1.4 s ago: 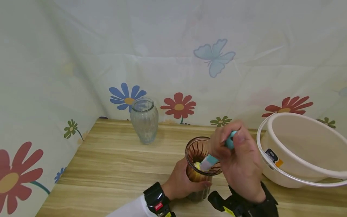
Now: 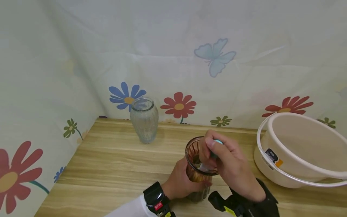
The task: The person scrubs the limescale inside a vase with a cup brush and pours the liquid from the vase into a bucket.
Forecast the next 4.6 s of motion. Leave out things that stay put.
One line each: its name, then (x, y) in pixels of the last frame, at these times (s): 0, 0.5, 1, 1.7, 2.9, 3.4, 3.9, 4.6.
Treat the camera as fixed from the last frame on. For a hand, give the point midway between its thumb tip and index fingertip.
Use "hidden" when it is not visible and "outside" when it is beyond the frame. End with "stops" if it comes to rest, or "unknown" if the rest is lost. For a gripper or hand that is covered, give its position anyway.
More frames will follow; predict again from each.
teal-handled cup brush with yellow sponge head: (207, 165) (213, 161) (210, 164) (201, 167) (209, 160) (205, 162) (205, 163) (213, 162)
right hand: (210, 147) (235, 142) (228, 144) (207, 151) (229, 141) (208, 146) (209, 148) (232, 149)

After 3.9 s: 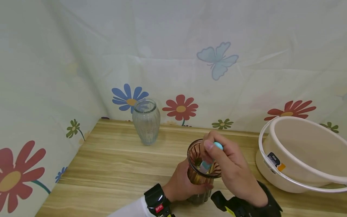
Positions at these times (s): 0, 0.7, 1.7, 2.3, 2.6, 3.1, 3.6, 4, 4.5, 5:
teal-handled cup brush with yellow sponge head: (207, 165) (215, 163) (205, 163) (207, 166) (210, 165) (214, 161) (212, 161) (209, 163) (207, 166) (207, 166)
right hand: (210, 149) (234, 150) (206, 148) (207, 148) (213, 144) (235, 140) (226, 137) (216, 138) (209, 144) (210, 145)

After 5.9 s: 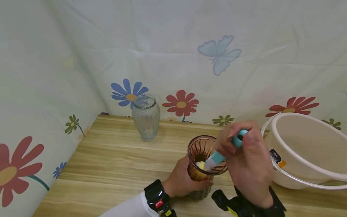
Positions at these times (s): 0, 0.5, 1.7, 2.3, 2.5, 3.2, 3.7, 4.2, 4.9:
teal-handled cup brush with yellow sponge head: (216, 159) (209, 161) (219, 156) (210, 160) (208, 160) (207, 160) (215, 156) (210, 158) (207, 162)
right hand: (238, 133) (211, 136) (248, 132) (223, 133) (213, 137) (206, 142) (240, 134) (234, 140) (212, 149)

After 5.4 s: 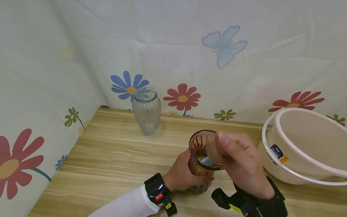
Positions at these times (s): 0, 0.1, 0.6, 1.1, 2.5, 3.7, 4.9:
teal-handled cup brush with yellow sponge head: (209, 160) (211, 160) (214, 159) (215, 155) (207, 158) hidden (204, 156)
right hand: (227, 146) (231, 145) (245, 146) (236, 149) (201, 144) unknown

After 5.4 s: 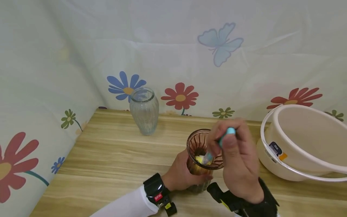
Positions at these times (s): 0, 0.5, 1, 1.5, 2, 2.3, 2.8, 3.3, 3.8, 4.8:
teal-handled cup brush with yellow sponge head: (210, 155) (213, 154) (204, 156) (204, 156) (209, 151) (217, 150) (212, 153) (205, 156) (204, 156) (213, 148)
right hand: (218, 134) (225, 129) (202, 137) (201, 137) (218, 128) (246, 125) (230, 124) (204, 133) (203, 133) (233, 124)

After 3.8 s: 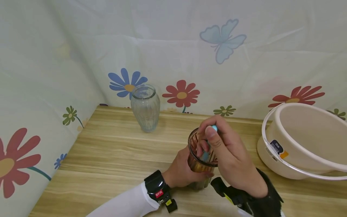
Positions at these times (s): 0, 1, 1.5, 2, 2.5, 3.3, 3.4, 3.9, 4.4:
teal-handled cup brush with yellow sponge head: (205, 154) (215, 147) (220, 150) (208, 151) (207, 155) (217, 153) (216, 153) (209, 155) (206, 156)
right hand: (205, 131) (235, 123) (256, 132) (216, 130) (213, 133) (249, 137) (249, 137) (225, 141) (209, 144)

